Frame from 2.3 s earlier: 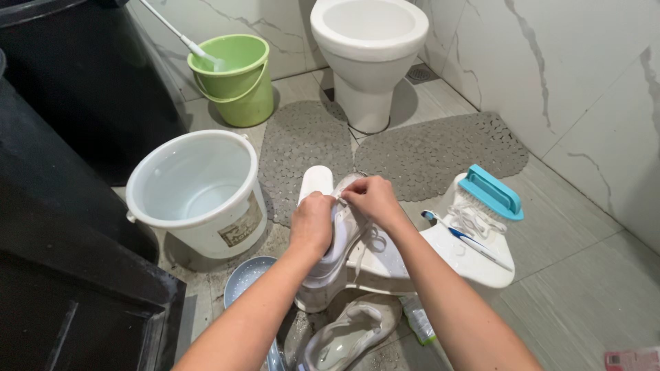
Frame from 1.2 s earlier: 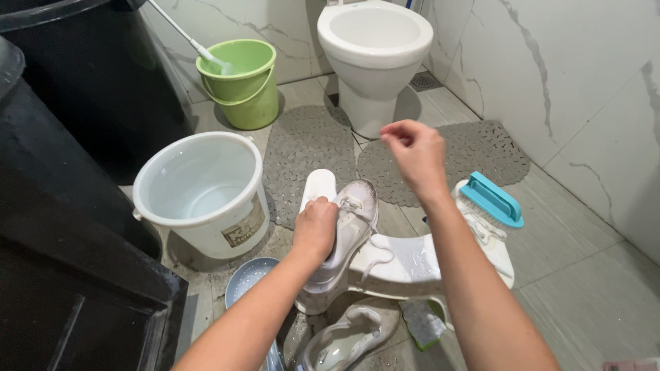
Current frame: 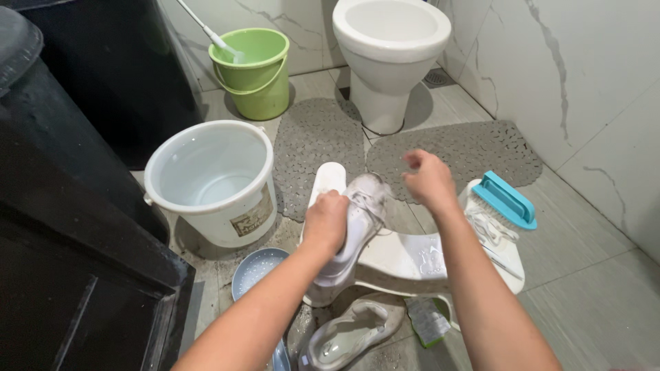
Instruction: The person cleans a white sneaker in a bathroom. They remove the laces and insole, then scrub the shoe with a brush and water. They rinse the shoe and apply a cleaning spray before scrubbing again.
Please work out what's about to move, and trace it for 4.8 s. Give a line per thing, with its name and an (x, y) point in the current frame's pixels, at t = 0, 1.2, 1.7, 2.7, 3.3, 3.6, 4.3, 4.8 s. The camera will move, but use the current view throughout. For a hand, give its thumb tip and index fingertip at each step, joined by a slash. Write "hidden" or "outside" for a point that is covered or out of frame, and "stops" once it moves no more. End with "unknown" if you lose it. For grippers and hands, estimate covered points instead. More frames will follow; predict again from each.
white shoelace: (369, 204) (372, 201) (362, 204) (372, 197) (361, 204) (357, 204) (367, 190) (361, 202)
left hand: (338, 206)/(340, 209) (360, 212)/(355, 205) (359, 221)/(348, 218) (357, 220)/(347, 220) (358, 207)/(346, 211) (357, 196)/(347, 210) (355, 223)/(350, 217) (354, 223)/(349, 216)
right hand: (404, 173)/(406, 157) (378, 188)/(382, 186) (367, 211)/(371, 210) (384, 177)/(384, 173) (373, 215)/(379, 211) (361, 209)/(362, 212) (386, 168)/(380, 174) (365, 207)/(376, 208)

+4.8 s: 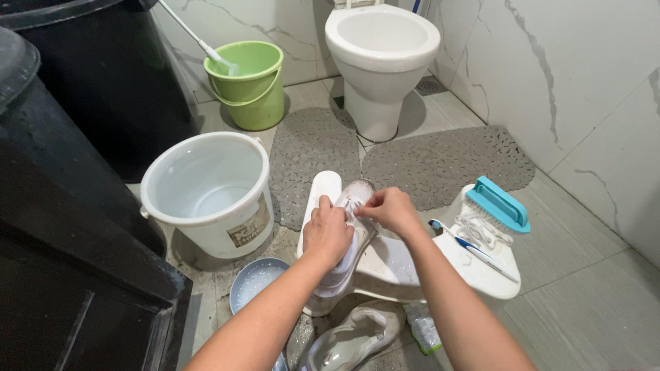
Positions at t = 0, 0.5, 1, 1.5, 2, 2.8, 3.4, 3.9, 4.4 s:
white shoelace: (355, 208) (369, 181) (350, 201) (367, 182) (351, 203) (348, 201) (379, 167) (382, 196) (360, 204)
right hand: (359, 213)/(370, 214) (390, 154)/(390, 153) (355, 204)/(362, 210) (376, 167)/(380, 169) (357, 209)/(365, 210) (354, 202)/(359, 200) (411, 125)/(408, 129) (406, 145)/(409, 149) (370, 202)/(371, 200)

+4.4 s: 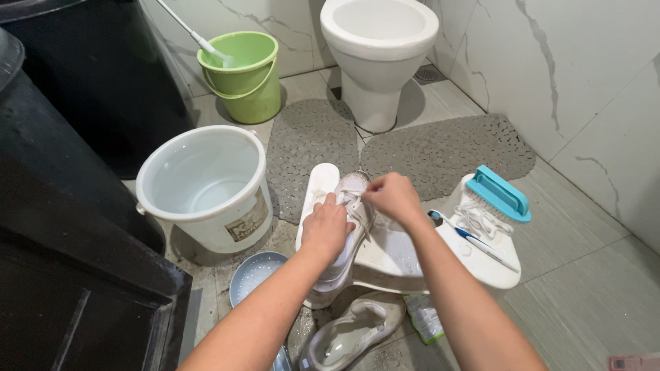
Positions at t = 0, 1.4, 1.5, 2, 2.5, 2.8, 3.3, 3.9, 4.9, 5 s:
white sneaker: (345, 231) (352, 228) (352, 229) (354, 228) (340, 232) (325, 241) (339, 239) (337, 237) (329, 238) (331, 241)
white shoelace: (358, 196) (513, 213) (496, 217) (483, 225) stops
left hand: (352, 229)/(340, 221) (356, 228)/(343, 220) (355, 228)/(343, 220) (360, 221)/(348, 210) (313, 197)/(308, 196) (284, 216)/(280, 213) (270, 234)/(274, 228) (251, 299)/(250, 277) outside/(288, 369) outside/(286, 366)
right hand: (367, 193)/(369, 191) (518, 192)/(522, 195) (494, 196)/(499, 196) (492, 216)/(488, 210) (382, 200)/(379, 189) (326, 237)/(329, 232) (302, 330)/(306, 328) (335, 240)/(335, 240) (355, 276)/(358, 264) (354, 271)/(357, 256)

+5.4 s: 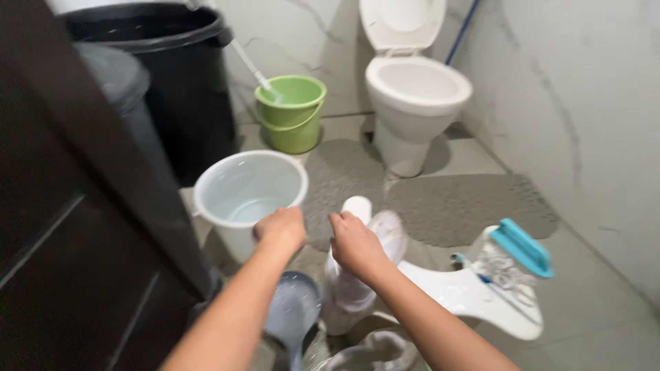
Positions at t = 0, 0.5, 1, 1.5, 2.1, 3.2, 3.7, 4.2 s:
left hand: (292, 235)/(292, 228) (281, 294)/(280, 300) (303, 253)/(310, 252) (361, 250)/(362, 236) (365, 252)/(368, 251) (388, 198)/(388, 184) (349, 275)/(353, 264) (366, 270)/(365, 246)
right hand: (335, 240)/(333, 223) (297, 291)/(299, 293) (287, 213)/(297, 225) (385, 218)/(375, 209) (380, 348)/(373, 331) (394, 285)/(392, 284) (388, 241)/(408, 236) (388, 252)/(387, 242)

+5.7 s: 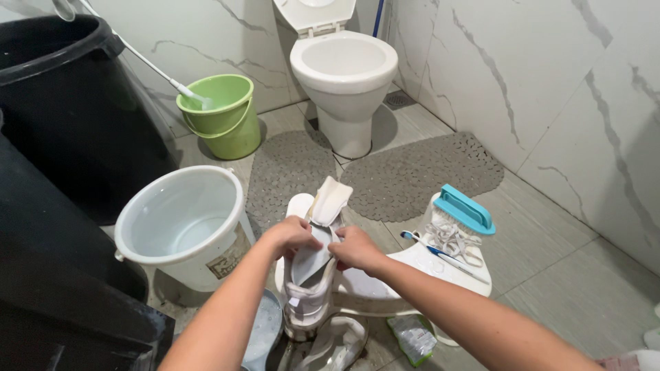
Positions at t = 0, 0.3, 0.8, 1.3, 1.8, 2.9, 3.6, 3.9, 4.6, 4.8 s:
white sneaker: (312, 268) (310, 269) (338, 266) (337, 264) (333, 261) (330, 265) (330, 265) (324, 275) (337, 272) (338, 273)
pale blue-white insole: (312, 256) (299, 243) (227, 235) (295, 249) stops
blue-grey water dipper: (260, 325) (260, 325) (260, 325) (260, 325) (260, 325) (260, 325) (226, 314) (195, 336) outside (204, 366)
left hand: (320, 245)/(309, 240) (296, 238)/(287, 231) (215, 237)/(217, 229) (290, 242)/(278, 227) (311, 251)/(311, 255) (242, 300)/(218, 293) (223, 341)/(217, 348) (187, 332)/(184, 349) (265, 268)/(213, 223) (268, 266)/(220, 212)
right hand: (330, 245)/(332, 236) (331, 244)/(331, 246) (359, 245)/(350, 246) (352, 248)/(353, 246) (355, 250)/(349, 251) (369, 215)/(367, 211) (344, 243)/(341, 240) (322, 244)/(317, 238) (303, 248)/(313, 259) (307, 251)/(304, 256)

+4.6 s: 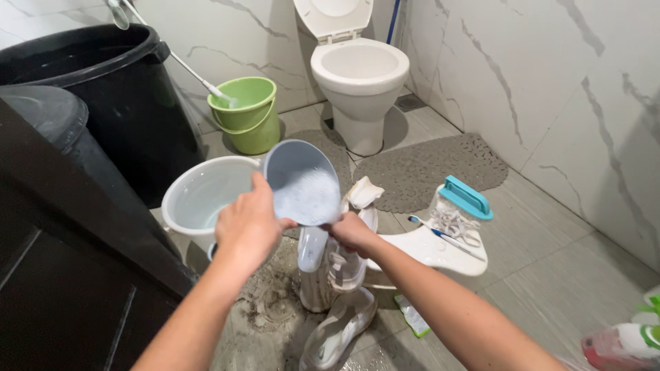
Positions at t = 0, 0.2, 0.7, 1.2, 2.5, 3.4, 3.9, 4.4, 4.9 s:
blue-grey water dipper: (301, 185) (307, 183) (304, 185) (314, 177) (322, 139) (290, 191) (245, 268) (248, 286) (250, 263)
left hand: (296, 225)/(258, 189) (298, 224)/(263, 181) (288, 228)/(255, 186) (295, 217)/(271, 158) (312, 178)/(281, 135) (283, 213)/(248, 202) (241, 298)/(211, 285) (247, 315)/(215, 294) (338, 241)/(328, 215)
right hand: (322, 225)/(330, 235) (326, 228)/(323, 232) (319, 252)/(324, 250) (328, 217)/(337, 226) (353, 217)/(341, 212) (347, 227)/(344, 212) (359, 240)/(341, 206) (385, 203)/(384, 191) (346, 244)/(342, 206)

